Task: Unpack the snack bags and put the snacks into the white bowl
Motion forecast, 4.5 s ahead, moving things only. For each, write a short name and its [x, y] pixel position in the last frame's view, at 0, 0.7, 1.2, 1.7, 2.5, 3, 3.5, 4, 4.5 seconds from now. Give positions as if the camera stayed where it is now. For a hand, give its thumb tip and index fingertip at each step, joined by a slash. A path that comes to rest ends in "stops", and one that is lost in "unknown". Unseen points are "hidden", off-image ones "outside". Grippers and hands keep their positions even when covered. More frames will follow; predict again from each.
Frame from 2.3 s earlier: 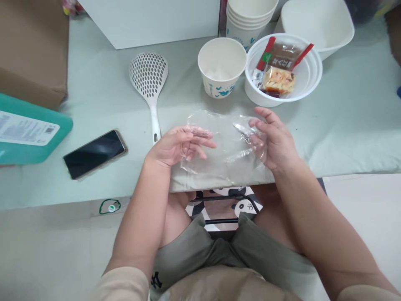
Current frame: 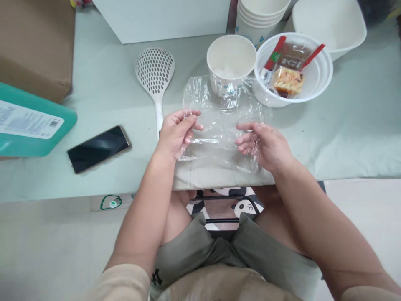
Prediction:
clear plastic bag: [222, 124] [219, 124] [222, 126] [230, 130] [224, 130] [218, 126] [219, 121] [223, 122] [225, 122]
left hand: [198, 116]/[199, 115] [189, 114]/[191, 112] [192, 120]/[196, 114] [188, 118]/[196, 127] [198, 135]/[193, 106] [192, 125]/[175, 92] [191, 117]/[177, 94] [206, 125]/[193, 122] [206, 124]/[194, 122]
right hand: [246, 123]/[238, 128] [265, 110]/[246, 120] [253, 123]/[251, 110] [262, 125]/[259, 131] [257, 123]/[262, 119] [244, 136]/[251, 110] [241, 141]/[248, 128] [241, 134]/[248, 125] [244, 131]/[257, 131]

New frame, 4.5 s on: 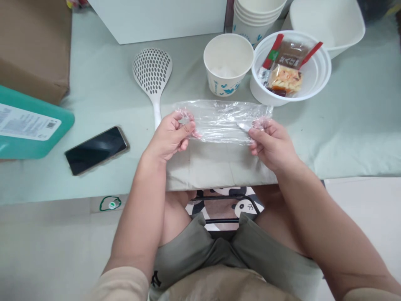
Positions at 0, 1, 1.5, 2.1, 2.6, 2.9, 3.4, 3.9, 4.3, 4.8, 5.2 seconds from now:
clear plastic bag: [222, 121] [233, 115] [231, 117] [232, 116] [232, 117] [232, 116] [232, 115] [232, 117] [233, 117] [238, 117] [273, 124]
left hand: [203, 124]/[192, 122] [200, 134]/[194, 119] [200, 116]/[194, 128] [197, 120]/[184, 119] [201, 124]/[196, 122] [204, 123]/[195, 125] [190, 121]/[185, 125] [194, 118]/[185, 124] [192, 116]/[179, 120] [192, 113]/[180, 106] [199, 106]/[199, 102]
right hand: [242, 131]/[255, 131] [253, 123]/[259, 125] [252, 125]/[258, 124] [257, 120]/[263, 123] [255, 121]/[260, 123] [254, 123]/[261, 124] [253, 123]/[258, 124] [253, 122]/[260, 125] [256, 121]/[262, 124] [262, 119]/[267, 124] [290, 129]/[287, 134]

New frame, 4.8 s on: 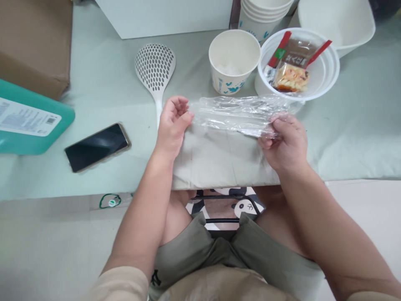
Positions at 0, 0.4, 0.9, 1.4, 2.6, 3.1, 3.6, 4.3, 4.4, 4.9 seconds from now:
clear plastic bag: [243, 115] [280, 124] [283, 124] [244, 118] [237, 124] [236, 129] [225, 136] [211, 141] [209, 141] [208, 139]
left hand: [197, 111]/[184, 103] [204, 103]/[203, 99] [225, 119]/[231, 114] [214, 119]/[213, 120] [209, 129]/[198, 123] [205, 120]/[197, 123] [193, 102]/[190, 120] [199, 113]/[186, 102] [201, 112]/[187, 100] [194, 113]/[182, 97]
right hand: [268, 119]/[273, 123] [300, 129]/[294, 134] [307, 127]/[296, 133] [272, 118]/[268, 121] [254, 134]/[249, 126] [265, 129]/[260, 124] [264, 123]/[251, 152] [235, 157]/[223, 150] [229, 159]/[219, 151] [210, 188]/[202, 187]

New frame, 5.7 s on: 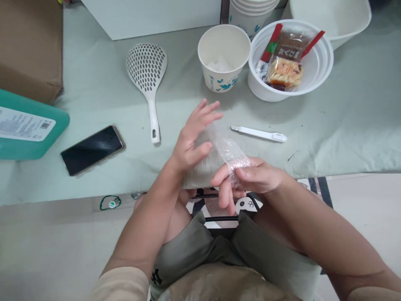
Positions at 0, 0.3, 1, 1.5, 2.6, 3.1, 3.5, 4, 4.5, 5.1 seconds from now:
clear plastic bag: [229, 152] [233, 148] [240, 137] [235, 126] [220, 140] [219, 146] [224, 148] [237, 140] [225, 148] [234, 139]
left hand: [215, 149]/[226, 117] [216, 136]/[222, 130] [225, 143]/[218, 141] [222, 143]/[215, 140] [219, 158]/[208, 163] [218, 130]/[220, 146] [219, 128]/[229, 147] [225, 157]/[232, 151] [226, 156]/[213, 167] [222, 152]/[236, 142]
right hand: [235, 169]/[208, 188] [246, 161]/[210, 177] [256, 120]/[224, 124] [263, 112]/[237, 105] [235, 128]/[225, 115] [223, 155]/[228, 164] [226, 161]/[224, 169] [230, 151]/[211, 141] [228, 154]/[219, 159] [227, 155]/[227, 164]

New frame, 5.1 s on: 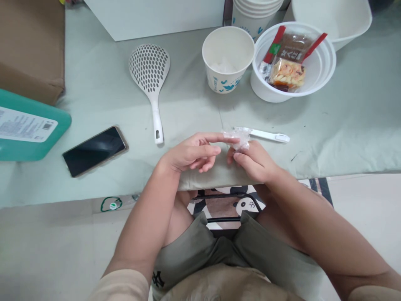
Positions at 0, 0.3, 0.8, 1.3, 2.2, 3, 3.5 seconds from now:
clear plastic bag: [239, 140] [234, 145] [231, 143] [227, 136] [226, 136] [220, 99] [214, 62]
left hand: [228, 152]/[240, 142] [230, 158]/[239, 135] [234, 152]/[239, 138] [229, 140]/[229, 133] [235, 139]/[226, 139] [191, 107]/[192, 114] [179, 106]/[176, 114]
right hand: [232, 155]/[231, 165] [232, 155]/[232, 170] [228, 153]/[227, 169] [229, 148]/[231, 126] [225, 135]/[230, 141] [224, 95]/[233, 108] [228, 80]/[230, 94]

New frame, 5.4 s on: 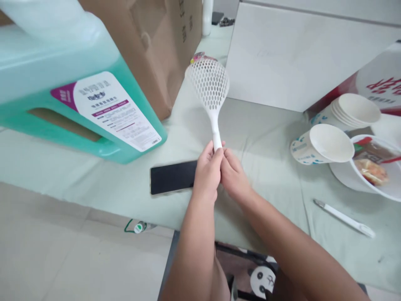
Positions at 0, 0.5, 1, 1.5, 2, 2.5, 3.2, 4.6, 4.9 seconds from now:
white slotted scoop: [210, 90] [207, 85] [204, 80] [202, 76] [207, 87] [204, 56] [208, 98] [268, 136] [268, 136]
pink, yellow and red snack packet: [199, 59] [199, 59] [199, 64] [199, 71] [194, 80] [194, 80] [196, 103] [219, 133] [218, 136]
clear packet of orange pastry: hidden hidden hidden [202, 47] [202, 47] [200, 63] [198, 88] [216, 114] [216, 114]
left hand: [220, 144]/[224, 140] [188, 135]/[196, 122] [187, 134]/[195, 125] [188, 137]/[198, 124] [188, 137]/[199, 124] [189, 137]/[200, 126] [184, 142]/[196, 132] [204, 141]/[210, 140] [203, 137]/[210, 142]

